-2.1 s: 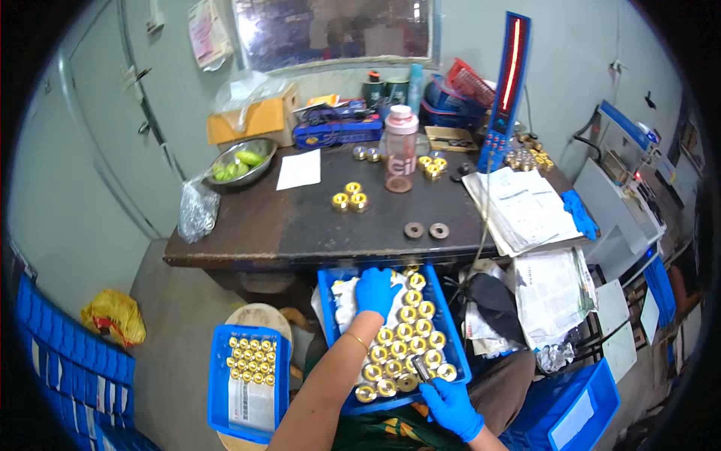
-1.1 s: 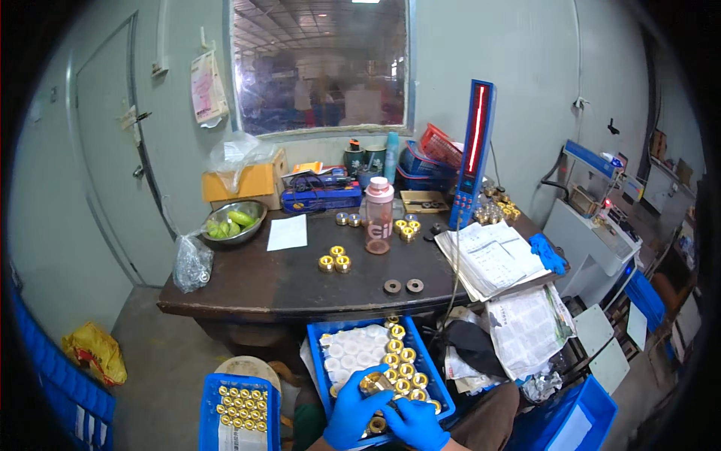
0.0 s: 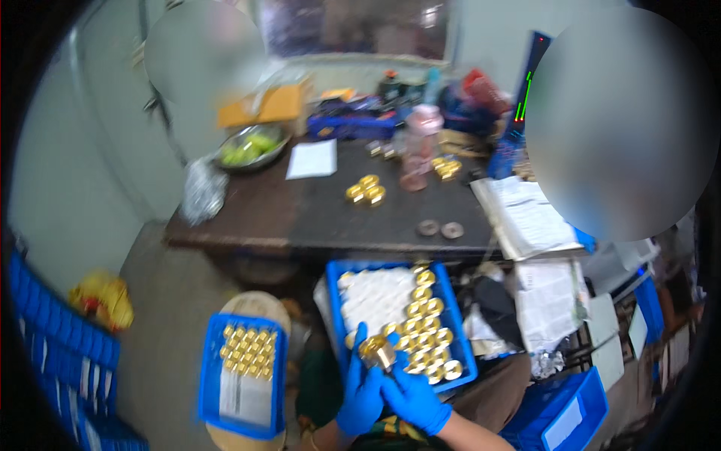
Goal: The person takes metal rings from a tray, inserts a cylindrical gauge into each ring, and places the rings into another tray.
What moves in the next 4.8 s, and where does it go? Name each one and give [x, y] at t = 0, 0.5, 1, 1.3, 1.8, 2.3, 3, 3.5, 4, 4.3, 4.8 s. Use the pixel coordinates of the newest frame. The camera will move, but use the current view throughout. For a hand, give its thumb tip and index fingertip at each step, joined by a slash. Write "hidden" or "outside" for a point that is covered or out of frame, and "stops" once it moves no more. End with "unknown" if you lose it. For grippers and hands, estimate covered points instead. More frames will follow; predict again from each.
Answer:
cylindrical steel gauge: [386, 363] [420, 347] [423, 355] [412, 364] [420, 347] [415, 344] [425, 361] [374, 359] [427, 341] [432, 343] [414, 364]
brass and steel ring: [376, 352] [259, 381] [268, 371] stops
brass and steel ring: [416, 308] [416, 308] [416, 308] [416, 308] [424, 308] [427, 334] [458, 350] [353, 333] [251, 379] [266, 380] [266, 380]
left hand: [375, 366]/[362, 340] [271, 386]/[250, 366] [265, 379]/[254, 359] [406, 323]/[408, 303] [418, 315]/[418, 291] [434, 345]/[423, 309] [435, 368]/[422, 328] [359, 345]/[346, 322] [265, 379]/[255, 379] [259, 374]/[246, 372] [417, 311]/[421, 295]
right hand: [379, 385]/[382, 371] [421, 367]/[424, 378] [422, 376]/[423, 382] [414, 384]/[417, 389] [423, 370]/[423, 375] [413, 365]/[421, 359] [412, 376]/[416, 370] [382, 384]/[388, 378] [426, 362]/[429, 372] [430, 364]/[434, 373] [418, 386]/[419, 387]

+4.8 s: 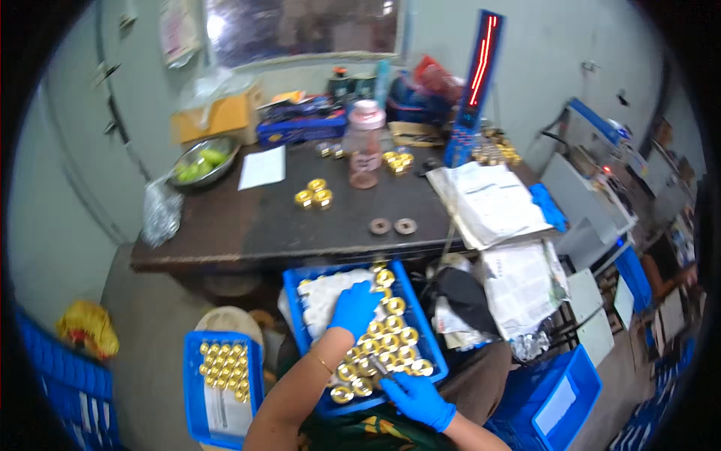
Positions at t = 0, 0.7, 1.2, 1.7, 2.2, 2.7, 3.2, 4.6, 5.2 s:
cylindrical steel gauge: [379, 366] [362, 349] [378, 356] [387, 369] [353, 373] [390, 351] [395, 354] [381, 348] [397, 365]
brass and steel ring: [381, 293] [352, 333] [368, 343] [383, 354] [306, 331] [225, 395] [225, 396] hidden hidden
brass and steel ring: [384, 277] [384, 277] [384, 277] [384, 277] [384, 277] [384, 277] [384, 277] [374, 336] [390, 348]
left hand: [378, 311]/[381, 295] [354, 346]/[357, 321] [377, 354]/[373, 326] [393, 379]/[377, 336] [313, 344]/[299, 323] [229, 389]/[224, 393] [229, 395]/[219, 397] [392, 347]/[383, 315] [374, 352]/[383, 329]
right hand: [384, 388]/[387, 388] [363, 368]/[364, 369] [368, 376]/[374, 370] [380, 384]/[384, 380] [362, 385]/[369, 381] [394, 370]/[399, 374] [397, 373]/[400, 375] [380, 367]/[388, 361] [386, 378]/[390, 379]

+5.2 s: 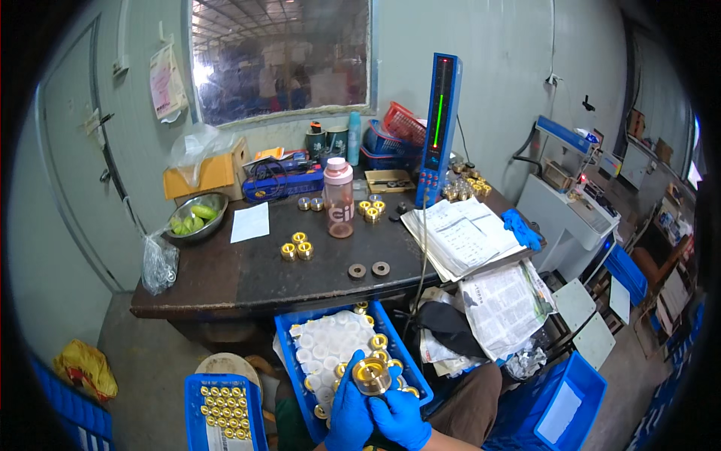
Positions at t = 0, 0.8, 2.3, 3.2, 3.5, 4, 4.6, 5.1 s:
cylindrical steel gauge: [377, 391] [366, 380] [383, 376] [382, 390] [384, 389] [338, 400] [391, 376] [391, 377]
brass and steel ring: [371, 377] [249, 380] hidden hidden hidden hidden hidden hidden
brass and steel ring: [379, 343] [379, 343] [384, 339] [376, 376] [379, 375] [299, 370] [209, 437] [210, 432]
left hand: [356, 382]/[364, 362] [259, 388]/[250, 379] [381, 342]/[383, 327] [381, 388]/[384, 362] [384, 383]/[368, 354] [308, 378]/[296, 362] [211, 431]/[209, 437] [210, 435]/[209, 434]
right hand: [368, 403]/[373, 404] [366, 396]/[371, 400] [387, 394]/[387, 401] [373, 405]/[376, 397] [376, 405]/[381, 404] [351, 419]/[353, 412] [394, 392]/[399, 402] [394, 394]/[396, 403]

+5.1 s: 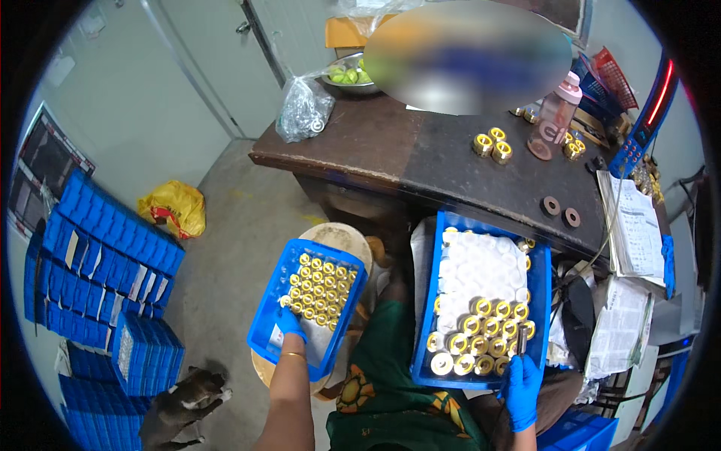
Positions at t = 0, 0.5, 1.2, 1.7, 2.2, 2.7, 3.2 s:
cylindrical steel gauge: [522, 341] [511, 345] [518, 344] [507, 338] [515, 362] [519, 365] [499, 347]
brass and steel ring: hidden hidden [503, 251] [517, 324] [513, 339] [534, 351] [350, 271]
left hand: [285, 304]/[284, 302] [471, 267]/[478, 246] [507, 258]/[497, 254] [516, 334]/[524, 312] [511, 352]/[519, 323] [530, 369]/[533, 320] [355, 292]/[346, 268]
right hand: [513, 361]/[507, 370] [504, 365]/[497, 369] [514, 369]/[504, 371] [497, 357]/[501, 350] [503, 373]/[503, 371] [506, 374]/[506, 378] [491, 366]/[490, 374]

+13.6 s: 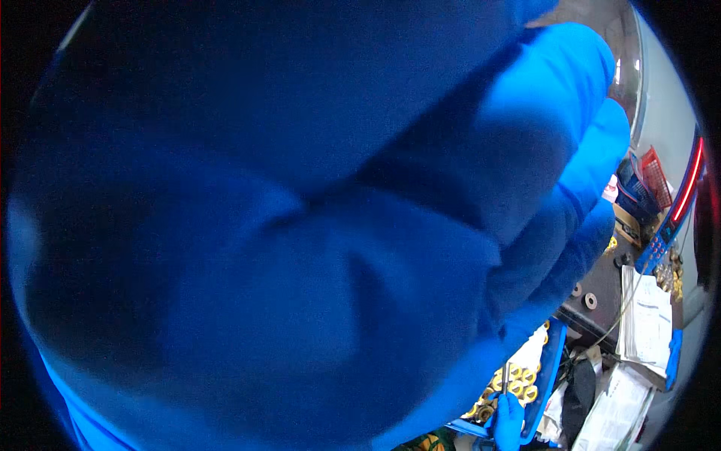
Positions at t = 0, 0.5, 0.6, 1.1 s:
cylindrical steel gauge: [506, 378] [515, 381] [529, 387] [524, 412]
right hand: [501, 410]/[501, 395] [507, 402]/[498, 403] [518, 408]/[507, 409] [507, 435]/[498, 436]

